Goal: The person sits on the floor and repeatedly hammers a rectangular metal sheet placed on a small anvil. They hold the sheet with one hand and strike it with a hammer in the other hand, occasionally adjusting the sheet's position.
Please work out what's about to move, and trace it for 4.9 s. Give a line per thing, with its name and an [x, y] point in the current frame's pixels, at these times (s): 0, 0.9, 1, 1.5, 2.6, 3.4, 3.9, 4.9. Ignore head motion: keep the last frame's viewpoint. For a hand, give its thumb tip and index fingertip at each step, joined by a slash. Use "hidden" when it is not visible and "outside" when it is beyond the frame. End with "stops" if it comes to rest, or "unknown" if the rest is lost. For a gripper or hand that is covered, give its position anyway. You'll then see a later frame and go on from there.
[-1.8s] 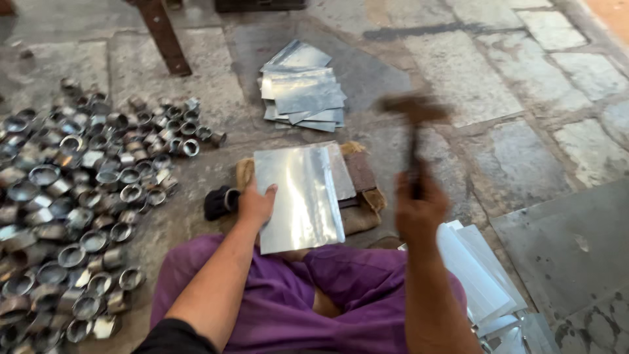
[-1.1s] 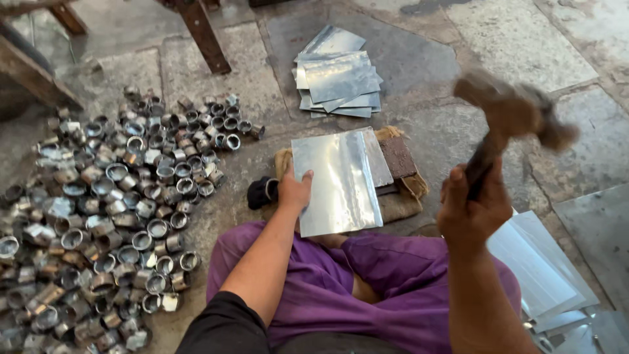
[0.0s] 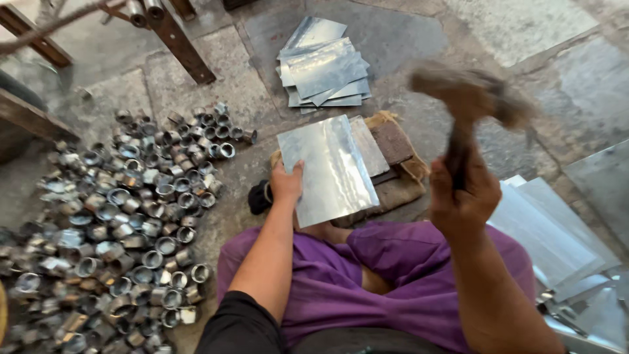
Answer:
ball-peen hammer: [464, 123] [366, 156] [391, 131] [370, 153] [369, 157] [407, 126] [394, 143] [372, 174]
flat rectangular metal sheet: [327, 171] [318, 165] [317, 166] [316, 164] [309, 162] [304, 159] stops
left hand: [300, 162]/[293, 159] [291, 158]/[283, 155] [290, 157]/[282, 154] [288, 157]/[280, 158] [281, 156]/[271, 160] [274, 154]/[266, 158] stops
right hand: [436, 167]/[450, 144] [381, 177]/[384, 160] [397, 170]/[405, 146] [379, 179]/[384, 168] [381, 179]/[386, 168] [406, 167]/[415, 147] [396, 174]/[405, 162] [384, 197]/[387, 178]

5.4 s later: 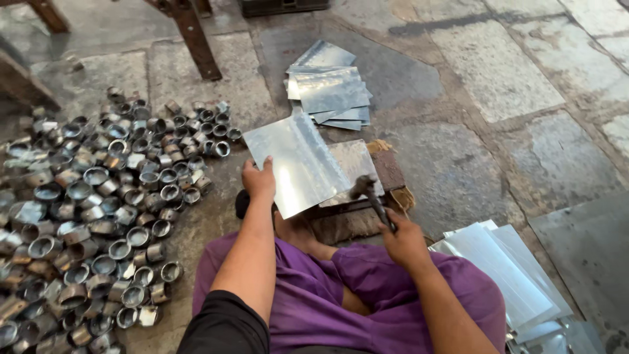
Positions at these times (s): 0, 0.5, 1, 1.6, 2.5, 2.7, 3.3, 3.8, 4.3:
ball-peen hammer: [374, 200] [406, 207] [503, 179] [361, 179] [370, 165] [360, 176] [362, 165] [370, 150] [400, 191]
flat rectangular metal sheet: [296, 164] [315, 174] [317, 182] [318, 181] [329, 181] [330, 182] [329, 194] [330, 196] [332, 180]
left hand: [269, 157]/[259, 161] [286, 162]/[282, 162] [292, 167]/[284, 164] [293, 166]/[283, 161] [306, 166]/[289, 160] [306, 166]/[291, 160] [308, 177]/[294, 158] [306, 177]/[296, 170] [302, 166]/[305, 163]
right hand: [379, 220]/[387, 205] [399, 211]/[398, 215] [465, 201]/[475, 182] [372, 200]/[377, 186] [373, 200]/[380, 187] [370, 203]/[376, 190] [377, 184]/[380, 171] [376, 177]/[381, 166] [400, 211]/[400, 206]

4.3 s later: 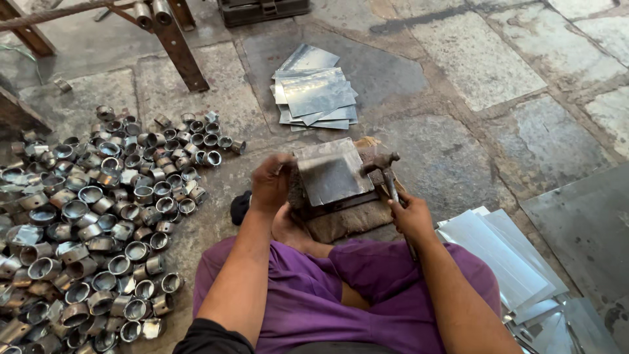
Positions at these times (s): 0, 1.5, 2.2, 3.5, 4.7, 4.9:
ball-peen hammer: [389, 182] [389, 151] [342, 172] [371, 155] [366, 147] [447, 130]
flat rectangular metal sheet: [319, 175] [308, 153] [311, 157] [315, 168] [315, 175] [317, 183]
left hand: [288, 163]/[291, 160] [293, 160]/[284, 164] [293, 165]/[284, 168] [297, 176]/[284, 178] [297, 177]/[284, 168] [298, 183]/[286, 173]
right hand: [390, 201]/[390, 196] [377, 187]/[389, 165] [358, 192]/[358, 178] [377, 188]/[382, 170] [375, 184]/[384, 162] [412, 167]/[414, 156]

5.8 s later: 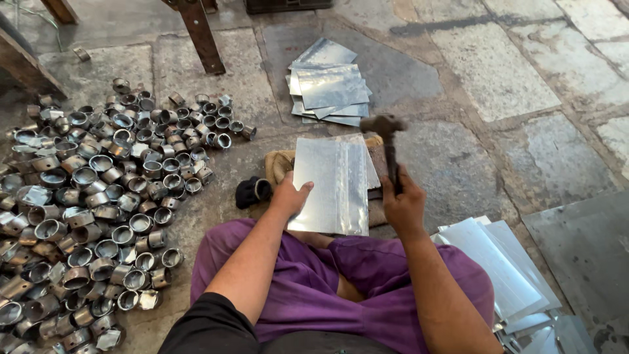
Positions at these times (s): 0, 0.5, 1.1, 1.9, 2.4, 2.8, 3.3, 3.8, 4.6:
ball-peen hammer: [388, 146] [379, 144] [374, 139] [437, 105] [388, 146] [366, 171] [380, 195] [380, 195] [393, 194]
flat rectangular metal sheet: [330, 186] [330, 186] [330, 191] [304, 163] [305, 164] [301, 168] [293, 153] [332, 97] [332, 97]
left hand: [312, 183]/[299, 174] [312, 184]/[300, 176] [313, 187]/[301, 179] [282, 161]/[275, 157] [282, 162]/[275, 157] [279, 168]/[273, 165] [267, 158]/[268, 154] [334, 161]/[332, 159] [311, 186]/[311, 183]
right hand: [385, 180]/[391, 170] [377, 176]/[382, 160] [377, 168]/[381, 157] [414, 148]/[431, 129] [382, 181]/[388, 167] [371, 202]/[376, 192] [379, 214]/[388, 200] [380, 221]/[390, 198] [519, 247]/[529, 246]

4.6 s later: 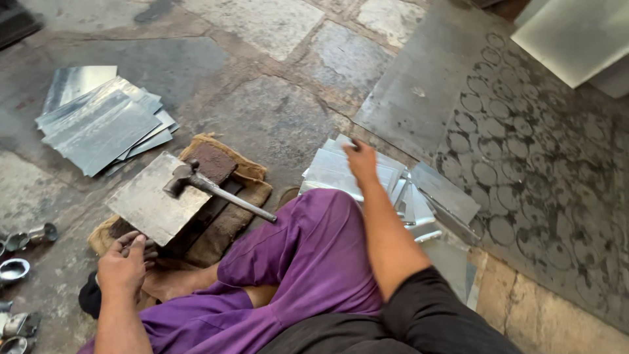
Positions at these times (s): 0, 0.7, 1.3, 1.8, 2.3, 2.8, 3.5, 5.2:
ball-peen hammer: [208, 187] [208, 187] [208, 187] [208, 187] [208, 187] [197, 185] [197, 195] [284, 98]
creased rectangular metal sheet: [349, 177] [350, 176] [335, 147] [218, 191] [97, 205] [103, 224] [103, 200] [106, 199]
left hand: [141, 238]/[141, 234] [140, 237]/[140, 234] [148, 232]/[145, 228] [206, 222]/[172, 200] [83, 245]/[83, 256] [80, 254]/[87, 259] [82, 219]/[52, 233] [80, 218]/[55, 228]
right hand: [343, 147]/[349, 141] [382, 190]/[388, 189] [361, 141]/[362, 137] [239, 175]/[225, 171] [202, 191]/[200, 172] [219, 195]/[222, 176] [205, 201]/[202, 210] [265, 152]/[259, 145]

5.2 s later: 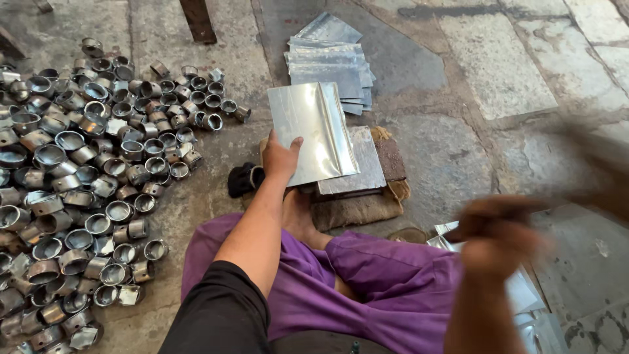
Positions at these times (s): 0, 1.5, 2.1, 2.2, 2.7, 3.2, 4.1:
ball-peen hammer: [560, 192] [569, 305] [534, 250] [484, 269] [559, 236] [561, 188] [541, 312]
right hand: [486, 214]/[483, 203] [443, 224]/[435, 228] [556, 279]/[531, 260] [447, 235]/[440, 232] [504, 235]/[491, 234] [471, 217]/[469, 220] [413, 227]/[413, 224]

